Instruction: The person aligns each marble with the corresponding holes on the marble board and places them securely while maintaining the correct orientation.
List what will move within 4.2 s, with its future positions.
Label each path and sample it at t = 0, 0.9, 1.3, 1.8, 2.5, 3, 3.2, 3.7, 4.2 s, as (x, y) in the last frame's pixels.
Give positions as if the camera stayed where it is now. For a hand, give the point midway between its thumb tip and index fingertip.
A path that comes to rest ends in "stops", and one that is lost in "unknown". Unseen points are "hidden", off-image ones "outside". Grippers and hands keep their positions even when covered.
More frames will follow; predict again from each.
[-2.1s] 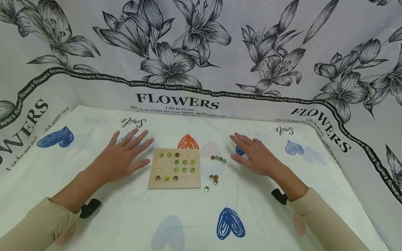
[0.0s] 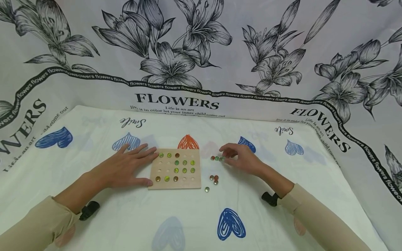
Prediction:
green glass marble: (224, 160) (199, 174) (195, 178) stops
right hand: (217, 157) (194, 172) (188, 179) (187, 179) (206, 161) (216, 157) stops

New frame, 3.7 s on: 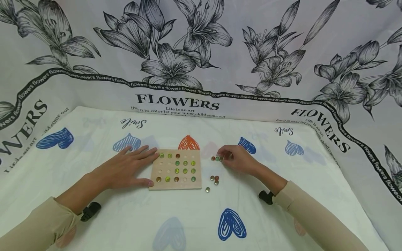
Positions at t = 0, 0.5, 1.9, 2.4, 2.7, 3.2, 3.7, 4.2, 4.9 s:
dark green glass marble: (221, 159) (221, 159) (196, 154) (194, 154) stops
right hand: (215, 160) (215, 159) (191, 155) (187, 155) (187, 156) (199, 149) (210, 154) stops

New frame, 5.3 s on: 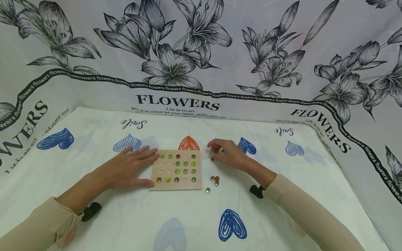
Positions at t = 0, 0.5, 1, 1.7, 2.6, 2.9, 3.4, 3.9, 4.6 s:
green glass marble: (210, 154) (200, 152) (189, 153) (186, 155) stops
reddish brown glass marble: (212, 159) (212, 159) (212, 159) (212, 159) (212, 159) (212, 159) (212, 159) (207, 158) (192, 170)
right hand: (204, 152) (194, 150) (183, 153) (179, 155) (207, 155) (208, 159) (206, 159) (201, 159) (185, 170)

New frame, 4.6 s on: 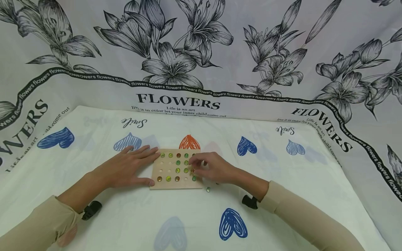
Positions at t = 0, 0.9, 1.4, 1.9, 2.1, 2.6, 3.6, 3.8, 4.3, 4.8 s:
reddish brown glass marble: (192, 169) (186, 177) stops
red glass marble: (218, 178) (218, 178) (218, 178) (218, 178) (218, 178) (218, 178) (217, 177) (215, 175) (200, 168) (187, 168)
right hand: (186, 170) (179, 177) (184, 169) (203, 168) (207, 169) (213, 176) (211, 177) (208, 174) (195, 166) (182, 167)

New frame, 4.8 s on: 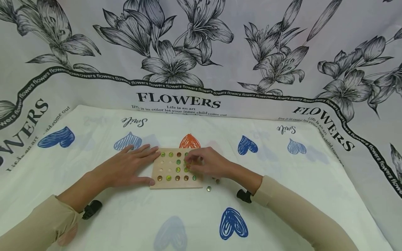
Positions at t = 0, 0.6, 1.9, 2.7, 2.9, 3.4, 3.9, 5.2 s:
red glass marble: (187, 167) (176, 168) (169, 169) stops
amber glass marble: (213, 177) (213, 177) (213, 177) (213, 177) (213, 177) (213, 177) (214, 177) (190, 162)
right hand: (182, 166) (169, 168) (170, 165) (201, 168) (206, 172) (207, 176) (207, 178) (184, 163)

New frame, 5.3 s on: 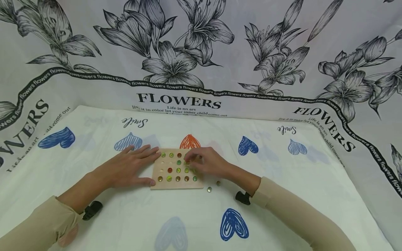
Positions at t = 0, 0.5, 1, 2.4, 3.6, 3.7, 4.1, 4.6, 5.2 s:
amber glass marble: (188, 162) (178, 161) (171, 161) stops
brown glass marble: (219, 183) (219, 183) (219, 183) (219, 183) (219, 183) (218, 182) (216, 181) (209, 173) (194, 169)
right hand: (182, 164) (171, 162) (165, 162) (182, 162) (211, 184) (211, 184) (209, 182) (204, 175) (188, 169)

